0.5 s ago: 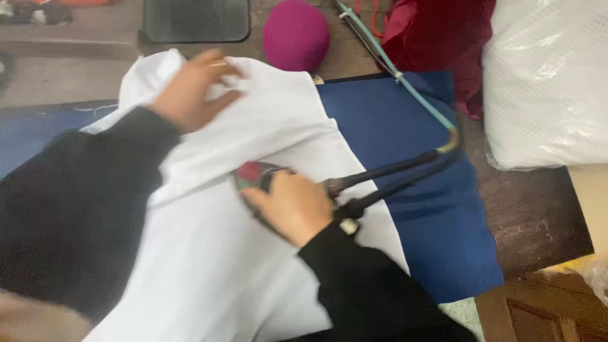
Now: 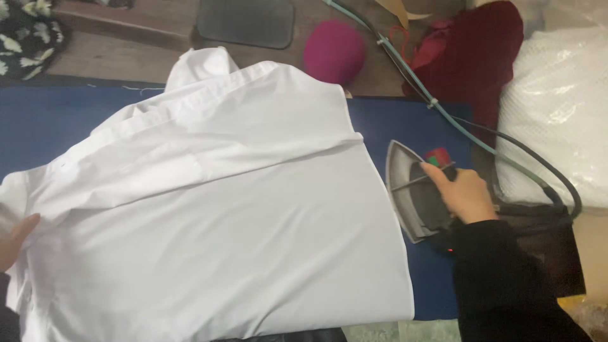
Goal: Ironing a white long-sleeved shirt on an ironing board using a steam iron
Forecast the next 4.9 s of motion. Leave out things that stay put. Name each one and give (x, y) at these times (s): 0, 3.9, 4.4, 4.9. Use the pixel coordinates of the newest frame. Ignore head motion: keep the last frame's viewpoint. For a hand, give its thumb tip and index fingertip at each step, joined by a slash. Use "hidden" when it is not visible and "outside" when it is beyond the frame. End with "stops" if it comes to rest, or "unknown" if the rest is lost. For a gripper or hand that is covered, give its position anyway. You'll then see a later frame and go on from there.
white long-sleeved shirt: (214, 204) (176, 219) (206, 217) (208, 223)
steam iron with red button: (437, 198) (459, 182) stops
left hand: (34, 213)/(39, 203) outside (153, 218)/(146, 222) (142, 251)/(116, 254)
right hand: (423, 165)/(442, 198) (388, 106)/(392, 114) (378, 230)/(379, 231) (365, 257)/(365, 265)

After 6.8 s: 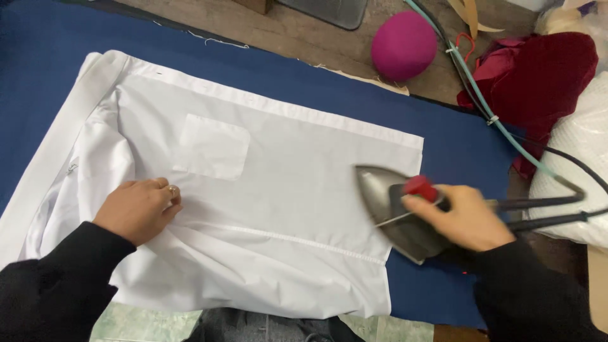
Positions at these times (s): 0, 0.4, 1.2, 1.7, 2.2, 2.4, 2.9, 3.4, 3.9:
white long-sleeved shirt: (223, 195) (221, 197) (201, 193) (211, 193) (236, 202) (234, 201) (240, 201) (238, 202) (248, 202)
steam iron with red button: (418, 214) (383, 239) (258, 208) (205, 189) (389, 204) (422, 212) (311, 172) (227, 129) (399, 170)
left hand: (179, 202)/(171, 204) (175, 211)/(168, 193) (163, 214)/(156, 190) (111, 151)/(114, 132) (165, 141)/(169, 120) (173, 133)/(180, 110) (159, 117)/(171, 91) (157, 111)/(161, 85) (150, 108)/(157, 92)
right hand: (407, 199)/(416, 211) (366, 244)/(388, 243) (211, 204)/(249, 206) (155, 183)/(198, 184) (362, 194)/(382, 198) (404, 196)/(424, 211) (275, 149)/(309, 172) (178, 90)/(221, 108) (381, 140)/(401, 165)

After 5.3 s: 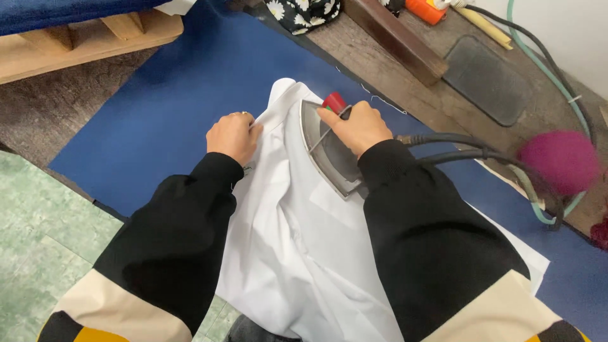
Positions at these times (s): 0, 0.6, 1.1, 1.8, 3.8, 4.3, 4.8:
white long-sleeved shirt: (313, 228) (323, 234) (322, 234) (326, 245) (309, 216) (260, 272) outside
steam iron with red button: (340, 147) (336, 168) (327, 169) (319, 198) outside (570, 313) (526, 273)
left hand: (256, 132)/(251, 131) (282, 180)/(264, 148) (256, 158)/(249, 157) (242, 158)/(248, 128) (226, 113)/(221, 114) unknown
right hand: (319, 115)/(348, 127) (319, 138)/(344, 151) (304, 140)/(331, 157) (279, 189)/(313, 193) outside (596, 287)/(606, 328) (538, 241)/(551, 231)

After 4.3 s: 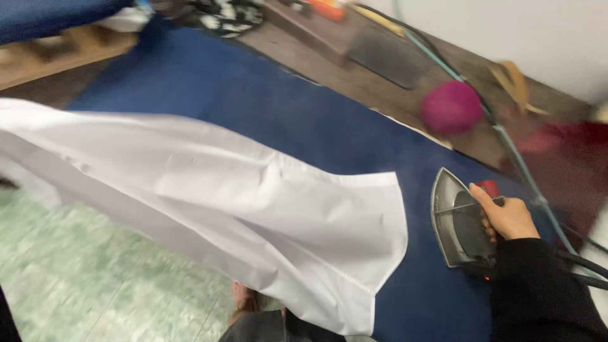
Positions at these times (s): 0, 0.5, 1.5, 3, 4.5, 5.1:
white long-sleeved shirt: (196, 219) outside outside outside (210, 137) (210, 139)
steam iron with red button: (472, 226) (418, 188) (417, 194) stops
right hand: (469, 187)/(484, 219) (402, 147)/(422, 145) outside outside (322, 210)/(322, 225) (323, 210)/(329, 235)

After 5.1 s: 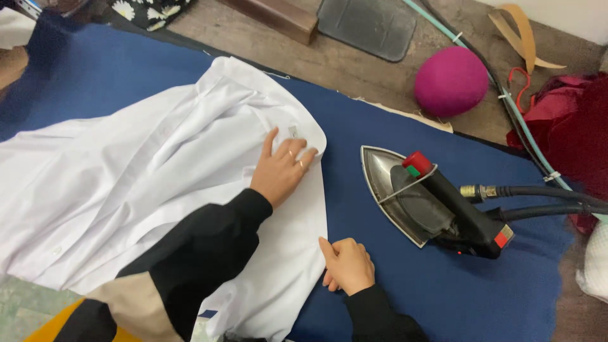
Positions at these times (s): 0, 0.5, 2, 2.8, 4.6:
white long-sleeved shirt: (161, 185) (169, 190) (160, 200) (155, 207) (141, 212)
steam iron with red button: (429, 201) (429, 201) (343, 193) (292, 216) (472, 189)
left hand: (304, 155)/(313, 150) (328, 229)/(319, 185) (211, 236)/(213, 229) (197, 234)/(202, 228) unknown
right hand: (321, 239)/(334, 273) (420, 179)/(426, 186) (321, 199)/(350, 196) (278, 254)/(302, 218) outside/(218, 341)

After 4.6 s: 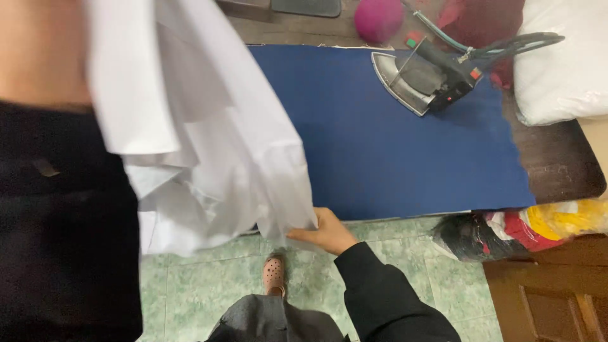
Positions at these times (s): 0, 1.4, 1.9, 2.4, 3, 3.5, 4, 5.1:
white long-sleeved shirt: (204, 133) hidden (193, 115) (184, 108) (180, 136) (180, 135) (193, 117) (181, 116)
steam iron with red button: (423, 78) (423, 78) (423, 78) (423, 78) (419, 79) (391, 123) (377, 119) (368, 116)
right hand: (285, 236)/(288, 224) (418, 127)/(421, 121) (407, 138)/(407, 141) (431, 46)/(430, 47) (410, 52)/(420, 67) (381, 117)/(398, 121) (363, 109)/(382, 116) (357, 118)/(379, 117)

